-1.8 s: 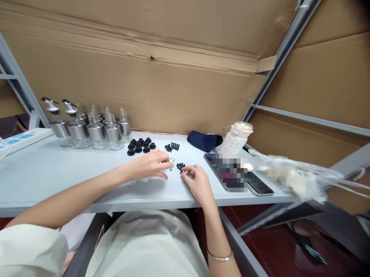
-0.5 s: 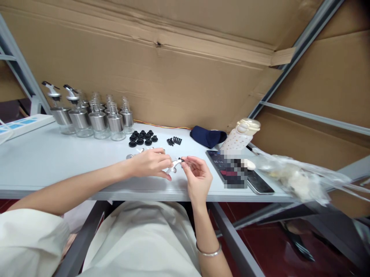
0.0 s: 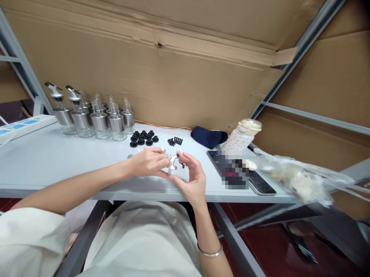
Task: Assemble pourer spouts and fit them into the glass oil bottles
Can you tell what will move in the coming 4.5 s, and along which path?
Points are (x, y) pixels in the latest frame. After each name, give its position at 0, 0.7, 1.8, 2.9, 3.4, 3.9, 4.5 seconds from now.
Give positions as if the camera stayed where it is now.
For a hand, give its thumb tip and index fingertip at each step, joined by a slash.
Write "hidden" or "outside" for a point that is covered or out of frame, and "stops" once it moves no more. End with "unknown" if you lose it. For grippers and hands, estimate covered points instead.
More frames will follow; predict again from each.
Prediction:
silver pourer spout: (173, 162) (174, 164) (174, 164) (176, 173) (176, 166) (177, 163) (176, 167)
small black spout tip cap: (177, 156) hidden hidden hidden (182, 160) (187, 160) (186, 164)
left hand: (173, 177)/(166, 167) (173, 177)/(168, 170) (175, 178)/(167, 172) (173, 182)/(173, 177) (174, 176)/(169, 170) (149, 133)/(150, 134) (151, 142)/(148, 140)
right hand: (170, 173)/(181, 155) (173, 171)/(189, 154) (175, 171)/(191, 156) (182, 164)/(180, 166) (172, 171)/(173, 167) (176, 166)/(181, 160) (177, 166)/(178, 164)

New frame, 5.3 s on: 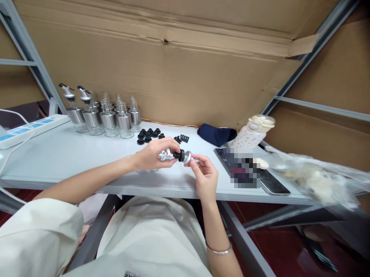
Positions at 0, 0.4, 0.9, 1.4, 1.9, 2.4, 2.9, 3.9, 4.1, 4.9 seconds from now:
silver pourer spout: (188, 157) (186, 159) (184, 162) (184, 161) (183, 161) (184, 159) (180, 162) (178, 163) (179, 162) (184, 159)
round black stopper: (180, 155) (181, 157) (179, 161) (179, 159) (180, 162) (182, 162) (179, 165) (178, 165) (181, 166) (184, 167)
left hand: (176, 158)/(179, 154) (178, 159)/(182, 156) (179, 165)/(183, 162) (178, 162)/(182, 161) (176, 168)/(189, 164) (181, 165)/(182, 159) (179, 170)/(177, 159) (175, 171)/(177, 161) (177, 169)/(178, 156) (124, 110)/(119, 100)
right hand: (191, 160)/(190, 157) (187, 162)/(189, 159) (185, 165)/(187, 165) (185, 163)/(185, 162) (184, 164)/(184, 159) (186, 164)/(184, 158) (180, 169)/(178, 161) (177, 171)/(178, 166) (178, 169)/(181, 166) (187, 165)/(187, 162)

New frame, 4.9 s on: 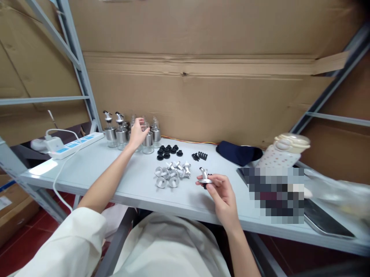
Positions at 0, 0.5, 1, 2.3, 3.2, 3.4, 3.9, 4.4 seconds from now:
silver pourer spout: (205, 178) (209, 178) (207, 176) (212, 186) (212, 190) stops
round black stopper: (205, 185) (209, 185) (207, 184) (214, 194) hidden hidden hidden hidden
left hand: (149, 129)/(145, 121) (176, 143)/(181, 142) (196, 155)/(195, 151) (208, 177)/(200, 172) (211, 186)/(202, 181) (210, 185)/(200, 181) (210, 184)/(201, 183) (203, 184)/(204, 182)
right hand: (208, 184)/(208, 181) (210, 183)/(209, 182) (210, 180)/(207, 181) (203, 188)/(207, 182) (200, 184)/(212, 185) (200, 184)/(210, 186) (202, 186)/(209, 190) (199, 185)/(212, 185)

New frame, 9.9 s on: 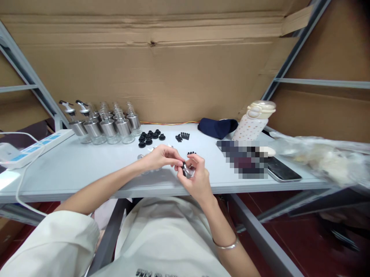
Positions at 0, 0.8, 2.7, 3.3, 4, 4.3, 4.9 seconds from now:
silver pourer spout: (188, 171) (194, 172) hidden (182, 135) (183, 140) stops
black spout lever: (184, 166) (190, 166) hidden (183, 125) (185, 131) stops
glass oil bottle with steel sleeve: (123, 129) (121, 128) (182, 162) (179, 162) (179, 175) (180, 174) (181, 169)
left hand: (184, 167)/(183, 165) (131, 112)/(127, 103) (192, 161)/(179, 146) (194, 161)/(178, 146) (189, 159)/(181, 135) (188, 156)/(180, 136) (184, 152)/(178, 140)
right hand: (180, 168)/(186, 157) (187, 165)/(184, 168) unknown

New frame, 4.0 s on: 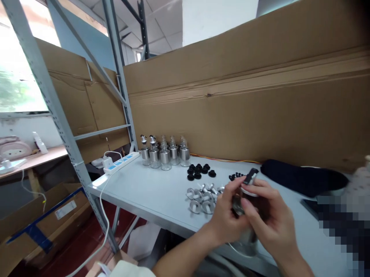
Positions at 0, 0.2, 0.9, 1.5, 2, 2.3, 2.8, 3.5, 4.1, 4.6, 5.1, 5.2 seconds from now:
silver pourer spout: (249, 187) (249, 186) (250, 186) (184, 133) (171, 141) (171, 142) (174, 141) stops
round black stopper: (247, 197) (248, 195) (250, 195) (184, 139) hidden hidden hidden hidden hidden hidden hidden hidden
black spout lever: (251, 176) (252, 176) (252, 174) (184, 125) (172, 135) (171, 137) (175, 137) stops
glass oil bottle with steel sleeve: (244, 229) (245, 230) (247, 223) (190, 160) (173, 159) (174, 159) hidden hidden (174, 153) stops
glass oil bottle with pourer spout: (154, 156) (154, 156) (154, 156) (154, 156) (154, 156) (154, 156) (154, 156) (154, 156) (154, 156) (154, 156) (210, 182) (231, 204)
left hand: (257, 212)/(243, 178) (257, 209)/(242, 179) (251, 202)/(241, 184) (188, 142)/(181, 132) (175, 147)/(170, 140) (174, 148)/(170, 141) (191, 150)/(194, 142) (187, 148)/(189, 149) (153, 134)/(145, 127) (150, 134)/(148, 138) (196, 140)/(200, 143) (221, 156)/(224, 159)
right hand: (244, 198)/(242, 189) (244, 196)/(242, 191) (239, 197)/(248, 188) (251, 201)/(255, 194) (235, 203)/(233, 197) (236, 205)/(232, 202) (237, 205)/(233, 201) (235, 205)/(231, 203) (246, 202)/(242, 197) (250, 203)/(246, 195) (254, 201)/(249, 196) (261, 204)/(249, 197)

